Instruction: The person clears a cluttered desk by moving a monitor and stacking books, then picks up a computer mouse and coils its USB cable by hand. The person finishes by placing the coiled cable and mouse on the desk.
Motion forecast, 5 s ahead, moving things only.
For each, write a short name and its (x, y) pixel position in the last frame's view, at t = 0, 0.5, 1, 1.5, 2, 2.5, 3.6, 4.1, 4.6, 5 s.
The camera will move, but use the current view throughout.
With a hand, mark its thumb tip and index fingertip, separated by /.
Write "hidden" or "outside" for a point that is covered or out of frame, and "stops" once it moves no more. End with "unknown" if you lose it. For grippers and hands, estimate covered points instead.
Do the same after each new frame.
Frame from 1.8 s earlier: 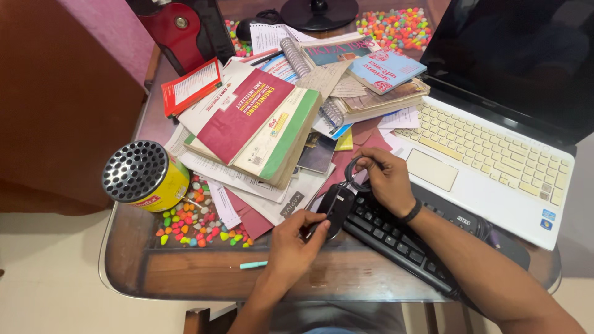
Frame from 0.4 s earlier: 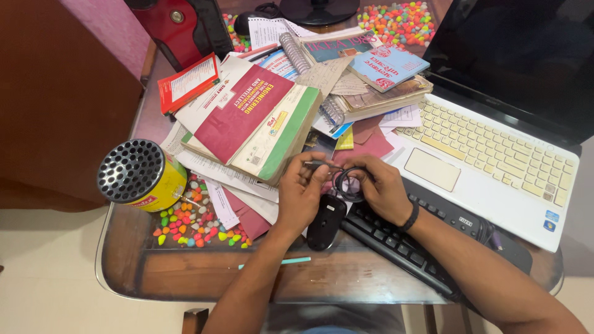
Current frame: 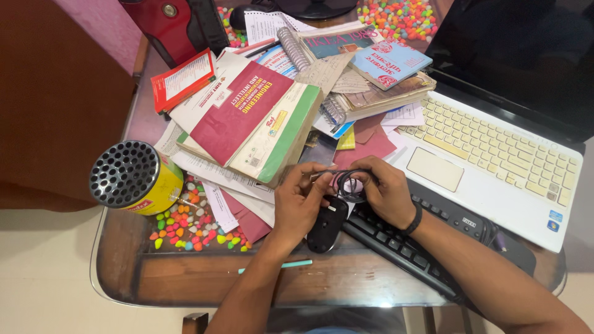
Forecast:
black wired computer mouse: (327, 225) (326, 225) (325, 223) (326, 225) (325, 227) (326, 230) (326, 230) (325, 231) (322, 226) (309, 244)
left hand: (327, 178)/(324, 169) (331, 190)/(336, 172) (329, 191)/(336, 177) (333, 192)/(334, 172) (331, 194)/(335, 180) (330, 196)/(332, 183) (329, 200)/(328, 192) (322, 183)/(328, 175) (336, 169)/(335, 155) (302, 122)/(304, 117)
right hand: (356, 172)/(355, 166) (357, 173)/(355, 167) (358, 173)/(354, 167) (357, 175)/(354, 170) (359, 179)/(354, 173) (364, 181)/(352, 174) (357, 184)/(351, 177) (355, 182)/(349, 177) (353, 179)/(346, 174) (347, 191)/(338, 188)

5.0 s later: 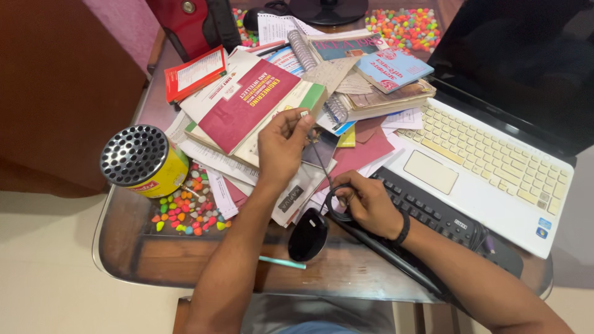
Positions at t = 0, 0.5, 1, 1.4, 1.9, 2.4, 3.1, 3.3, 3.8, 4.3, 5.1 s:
black wired computer mouse: (308, 236) (324, 215) (320, 221) (323, 222) (324, 228) (321, 224) (322, 221) (319, 223) (314, 227) (308, 223) (321, 229)
light teal pen: (272, 261) (275, 277) (282, 277) stops
left hand: (310, 120)/(312, 115) (341, 158)/(343, 141) (353, 177)/(344, 149) (348, 184)/(341, 148) (349, 191)/(345, 150) (338, 177)/(334, 152) (335, 175)/(339, 163) (339, 181)/(343, 168) (337, 182)/(341, 167) (328, 178)/(337, 168) (347, 184)/(343, 168)
right hand: (348, 189)/(339, 185) (354, 173)/(353, 168) (356, 170)/(353, 163) (356, 168)/(355, 163) (350, 175)/(354, 162) (384, 147)/(385, 147) (373, 158)/(371, 148) (362, 171)/(356, 151) (379, 167)/(366, 164) (384, 159)/(377, 158) (361, 180)/(354, 159)

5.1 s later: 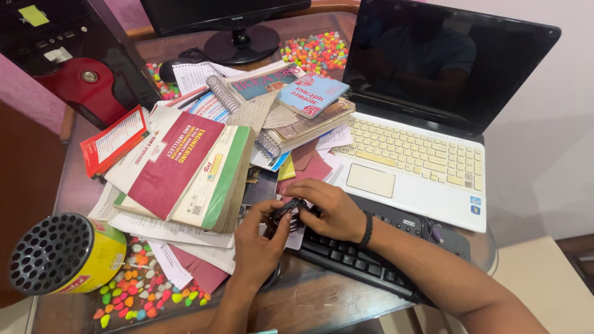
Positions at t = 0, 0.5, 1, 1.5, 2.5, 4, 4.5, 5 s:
black wired computer mouse: (273, 273) (276, 267) (280, 262) (279, 264) (278, 267) (278, 252) (278, 255) (286, 242)
left hand: (288, 217)/(280, 203) (285, 213)/(277, 201) (284, 212)/(274, 200) (285, 211)/(273, 196) (286, 213)/(276, 200) (298, 256)/(278, 230) (292, 259)/(279, 234) (285, 238)/(267, 216)
right hand: (300, 210)/(286, 193) (300, 204)/(286, 180) (298, 203)/(289, 176) (300, 199)/(293, 182) (295, 202)/(284, 183) (293, 198)/(290, 185) (295, 197)/(292, 188) (299, 194)/(287, 190)

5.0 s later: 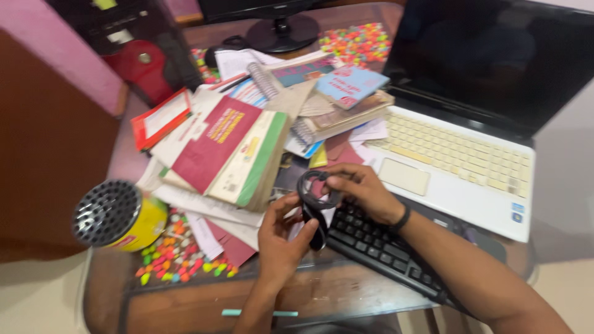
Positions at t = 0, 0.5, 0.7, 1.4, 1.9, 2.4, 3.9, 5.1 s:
black wired computer mouse: (314, 225) (296, 223) (283, 217) (319, 189) (337, 173) (341, 174) (322, 177) (343, 31)
left hand: (314, 221)/(298, 198) (284, 201)/(281, 190) (268, 193)/(272, 185) (300, 178)/(299, 169) (310, 186)/(304, 175) (325, 197)/(325, 185) (324, 197)/(294, 162) (346, 22)/(335, 26)
right hand: (331, 181)/(320, 175) (334, 176)/(324, 167) (330, 182)/(325, 165) (341, 173)/(318, 169) (343, 169)/(333, 152) (353, 168)/(328, 151) (331, 180)/(318, 160) (340, 157)/(363, 117)

